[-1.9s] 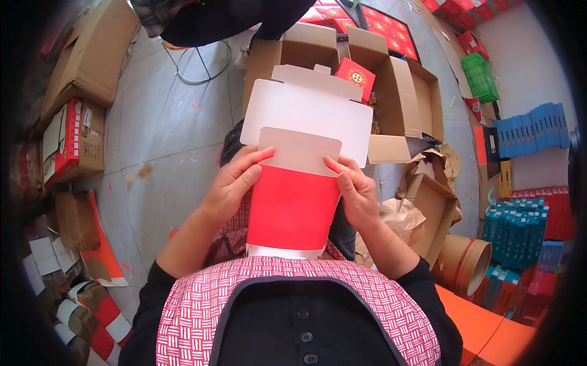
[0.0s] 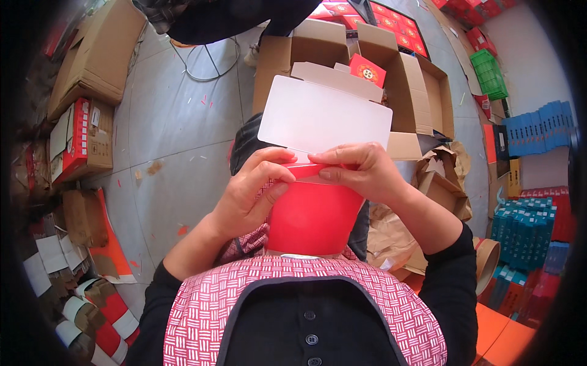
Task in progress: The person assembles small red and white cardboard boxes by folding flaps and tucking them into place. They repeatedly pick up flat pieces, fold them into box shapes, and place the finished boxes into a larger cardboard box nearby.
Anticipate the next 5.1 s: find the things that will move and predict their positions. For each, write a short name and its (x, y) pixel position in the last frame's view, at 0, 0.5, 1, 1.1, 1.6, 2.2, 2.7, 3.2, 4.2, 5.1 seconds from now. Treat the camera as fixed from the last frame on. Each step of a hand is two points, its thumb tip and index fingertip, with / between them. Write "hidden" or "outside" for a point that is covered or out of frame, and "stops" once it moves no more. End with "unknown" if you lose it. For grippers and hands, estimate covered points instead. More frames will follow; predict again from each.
red folding cardboard box: (312, 210) (311, 208) (310, 206) (310, 207) (306, 207) (312, 207) (307, 210) (307, 210) (303, 214) (206, 55)
flat white cardboard box blank: (326, 119) (326, 119) (326, 119) (326, 119) (326, 119) (326, 119) (326, 119) (326, 119) (326, 119) (308, 127)
left hand: (286, 186)/(289, 180) (281, 181)/(273, 181) (313, 181)/(312, 173) (315, 181)/(314, 175) (297, 190)/(290, 149) (305, 195)/(297, 162) (289, 187)/(284, 177) (287, 188)/(283, 174) (277, 188)/(274, 183) (200, 95)/(232, 86)
right hand: (324, 173)/(313, 157) (352, 155)/(338, 144) (337, 167)/(331, 162) (337, 168)/(333, 164) (344, 184)/(340, 176) (320, 174)/(303, 160) (317, 178)/(302, 168) (343, 175)/(324, 166) (333, 195)/(334, 160) (340, 150)/(348, 139)

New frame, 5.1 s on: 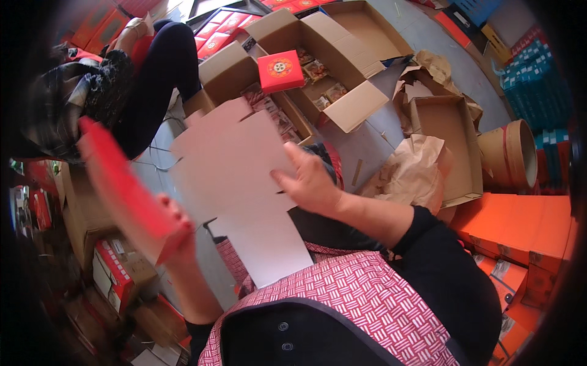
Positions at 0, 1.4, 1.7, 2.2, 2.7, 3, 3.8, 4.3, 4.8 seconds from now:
red folding cardboard box: (128, 192) (193, 191) (196, 177) (202, 167) (282, 190) (283, 232) (273, 231) (274, 241) (272, 240)
flat white cardboard box blank: (237, 174) (218, 184) stops
pink wrapped snack packet: hidden (270, 110) (166, 125) hidden hidden hidden hidden hidden hidden
left hand: (144, 219)/(160, 193) (170, 220)/(183, 200) (179, 206)/(190, 184) (192, 206)/(203, 181) (237, 219)/(223, 186) (243, 220)/(241, 204) (253, 227)/(252, 213) (256, 234)/(249, 220) (262, 240)/(238, 231)
right hand: (274, 173)/(277, 156) (267, 121)/(275, 105) (192, 138)/(163, 80) (191, 155)/(175, 122) (300, 179)/(304, 130) (307, 196)/(294, 177) (281, 189)/(267, 176) (248, 219)/(242, 215) (261, 216)/(245, 209)

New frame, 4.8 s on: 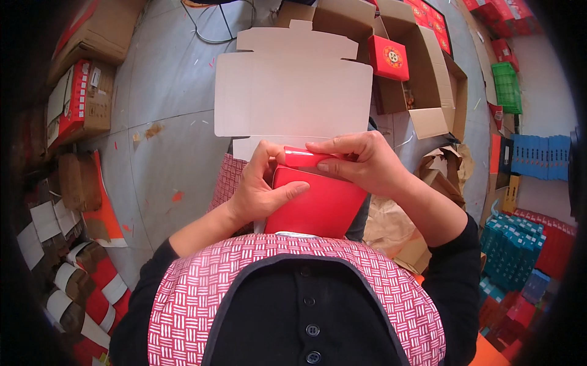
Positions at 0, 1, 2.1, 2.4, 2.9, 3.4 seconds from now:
red folding cardboard box: (316, 197) (315, 204) (327, 208) (330, 210) (320, 208) (316, 208)
left hand: (304, 190)/(287, 162) (308, 195)/(311, 168) (333, 186)/(332, 178) (333, 186)/(331, 180) (323, 190)/(332, 165) (304, 200)/(311, 185)
right hand: (322, 168)/(311, 148) (330, 174)/(318, 167) (354, 175)/(347, 165) (357, 187)/(347, 172) (352, 188)/(348, 175) (364, 189)/(349, 182)

